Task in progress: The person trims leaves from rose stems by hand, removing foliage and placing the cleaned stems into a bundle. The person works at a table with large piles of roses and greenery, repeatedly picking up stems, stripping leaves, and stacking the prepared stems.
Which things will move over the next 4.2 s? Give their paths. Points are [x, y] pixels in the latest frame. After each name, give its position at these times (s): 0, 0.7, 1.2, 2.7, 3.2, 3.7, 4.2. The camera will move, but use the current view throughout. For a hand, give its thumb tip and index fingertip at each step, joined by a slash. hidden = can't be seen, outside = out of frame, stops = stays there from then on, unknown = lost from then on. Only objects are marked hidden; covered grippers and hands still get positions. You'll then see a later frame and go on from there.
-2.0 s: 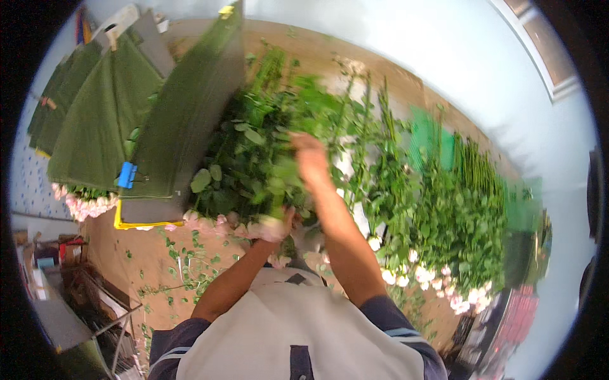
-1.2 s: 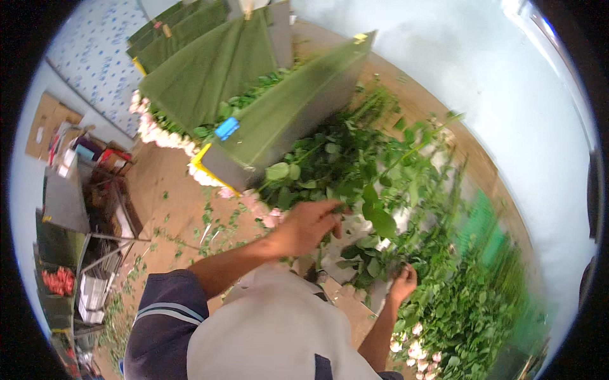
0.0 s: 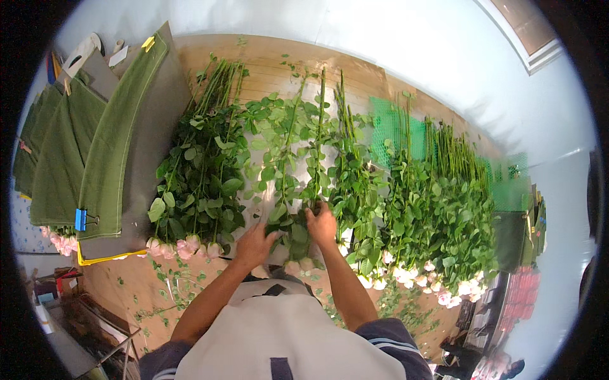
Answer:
pink rose stem: [285, 171] [286, 172] [204, 198] hidden hidden hidden hidden
pink rose stem: hidden hidden hidden [271, 169] [272, 175] [270, 172] [283, 164]
left hand: [274, 235]/[264, 227] [279, 211]/[270, 199] [222, 256]/[214, 231] [272, 213]/[264, 202] [279, 208]/[268, 203] [276, 206]/[262, 202] [279, 205]/[279, 200]
right hand: [309, 211]/[318, 205] [308, 206]/[311, 204] [319, 205]/[323, 204] [310, 203]/[312, 205] [309, 202]/[311, 204] stops

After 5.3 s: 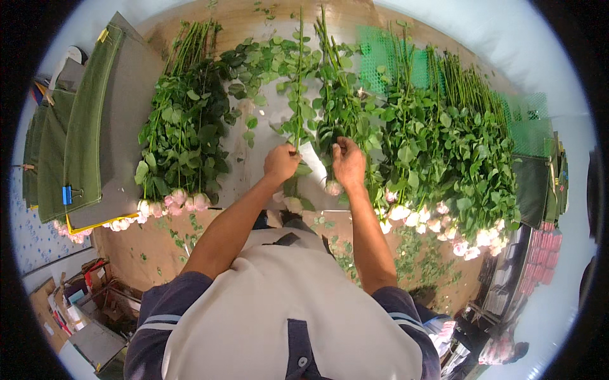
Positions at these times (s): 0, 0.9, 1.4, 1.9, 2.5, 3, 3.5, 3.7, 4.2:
pink rose stem: [335, 114] [327, 108] [300, 111] [292, 113] [289, 105] [284, 113] [356, 126] [399, 127] hidden
pink rose stem: [299, 109] [297, 109] [286, 112] [281, 114] [278, 107] [272, 113] [266, 109] [267, 109] [313, 119]
left hand: [302, 158]/[293, 159] [291, 157]/[290, 152] [280, 157]/[280, 153] [278, 158]/[279, 153] [268, 158]/[271, 153] [261, 160]/[263, 157] [260, 155]/[260, 152] [260, 156]/[261, 152] [315, 171]/[318, 158]
right hand: [337, 147]/[340, 141] [325, 138]/[331, 132] [302, 155]/[301, 149] [296, 157]/[296, 150] [287, 159]/[287, 152] [282, 157]/[282, 153] [359, 161]/[355, 155] [395, 160]/[395, 158] [320, 141]/[325, 131]

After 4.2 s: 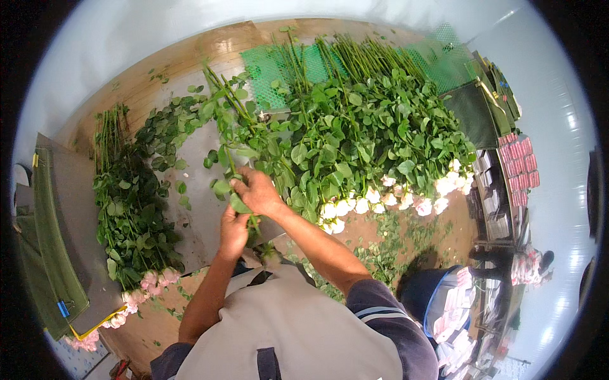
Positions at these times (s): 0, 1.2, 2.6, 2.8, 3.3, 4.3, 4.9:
small bunch of pink roses: [271, 152] [254, 159] [193, 168] [190, 170] [185, 177] [174, 184] [191, 175]
pink rose stem: hidden hidden [215, 163] [224, 160] [231, 150] [225, 156] [225, 156]
left hand: [249, 207]/[248, 194] [266, 172]/[269, 174] [201, 197]/[194, 194] [194, 196]/[187, 194] [193, 198]/[190, 196] [179, 197]/[181, 196] [201, 193]/[195, 190]
right hand: [239, 180]/[242, 168] [289, 164]/[288, 157] [223, 173]/[220, 177] [239, 178]/[234, 182] [247, 168]/[250, 164] [203, 181]/[205, 188] [213, 196]/[215, 193]

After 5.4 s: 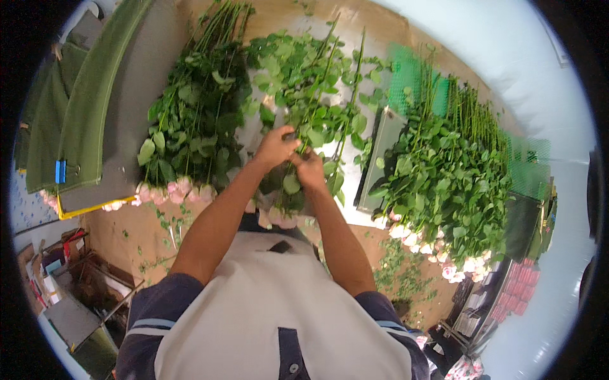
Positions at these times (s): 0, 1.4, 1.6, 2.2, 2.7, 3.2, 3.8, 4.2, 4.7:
small bunch of pink roses: [300, 119] [286, 105] [286, 105] [286, 105] [286, 105] [286, 105] [286, 105] [287, 107] [300, 123]
pink rose stem: hidden [306, 108] [259, 80] [153, 145] [88, 124] hidden hidden hidden hidden
pink rose stem: hidden [338, 114] [317, 104] [103, 63] hidden hidden hidden hidden hidden
left hand: [296, 140]/[292, 132] [262, 179]/[274, 169] [225, 184]/[236, 169] [163, 233]/[166, 213] [94, 161]/[95, 148] [133, 219]/[140, 208] [258, 183]/[260, 174] [275, 164]/[271, 158] [293, 162]/[288, 160]
right hand: [289, 153]/[294, 147] [345, 119]/[334, 121] [328, 118]/[318, 122] unknown

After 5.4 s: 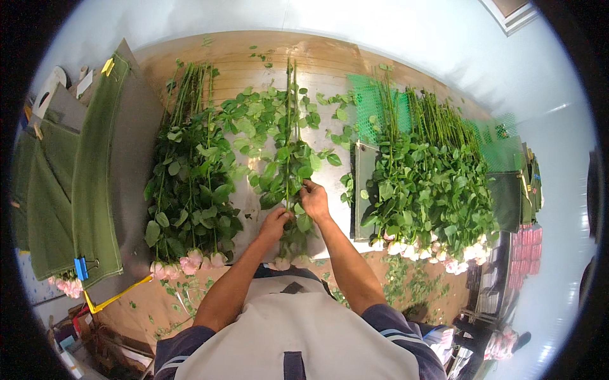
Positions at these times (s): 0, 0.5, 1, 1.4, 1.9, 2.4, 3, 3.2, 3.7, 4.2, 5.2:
small bunch of pink roses: [288, 166] [281, 168] [284, 172] [285, 175] [279, 169] [274, 171] [281, 168] [282, 167] [287, 165] hidden hidden
large bunch of pink roses: [392, 171] [392, 171] [392, 171] [385, 175] [387, 173] [400, 168] [319, 153] [320, 152] [318, 155] [302, 161] [288, 176]
left hand: [288, 214]/[290, 215] [286, 214]/[280, 205] [288, 208]/[276, 203] [290, 207]/[285, 201] [279, 204]/[273, 200] [267, 207]/[264, 203] [280, 208]/[277, 204] [283, 208]/[278, 204] [297, 206]/[294, 198] [293, 208]/[288, 198] [278, 199]/[271, 196]
right hand: [302, 188]/[302, 182] [317, 191]/[319, 184] [396, 186]/[402, 181] [382, 185]/[396, 181] [378, 190]/[394, 182] [390, 176]/[394, 166] [321, 173]/[326, 169] [325, 179]/[332, 173] [315, 185]/[324, 176] [302, 174]/[304, 172] [326, 168]/[332, 163]

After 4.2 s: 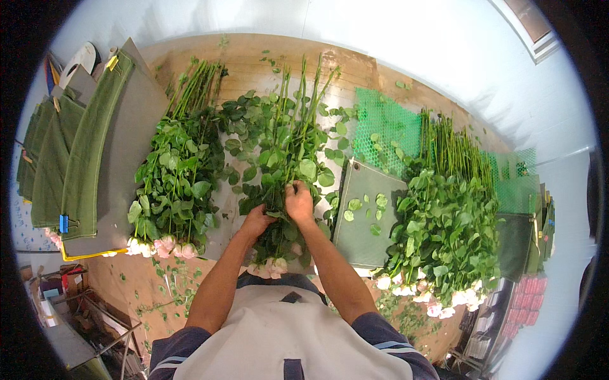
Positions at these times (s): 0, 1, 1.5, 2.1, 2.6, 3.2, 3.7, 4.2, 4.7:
large bunch of pink roses: [290, 171] [273, 184] [276, 174] [276, 175] [276, 170] [272, 177] [268, 180] [274, 168] [275, 163]
left hand: [274, 217]/[273, 206] [260, 205]/[257, 201] [262, 208]/[257, 202] [266, 218]/[265, 205] [265, 218]/[261, 205] [262, 212]/[259, 198] [262, 211]/[256, 204] [267, 211]/[266, 197] [279, 224]/[276, 206]
right hand: [288, 184]/[293, 182] [313, 181]/[322, 177] [286, 205]/[288, 197] [279, 207]/[282, 205] [283, 202]/[285, 202] [278, 201]/[283, 191] [281, 204]/[286, 197] [282, 208]/[284, 206] [261, 198]/[264, 195]

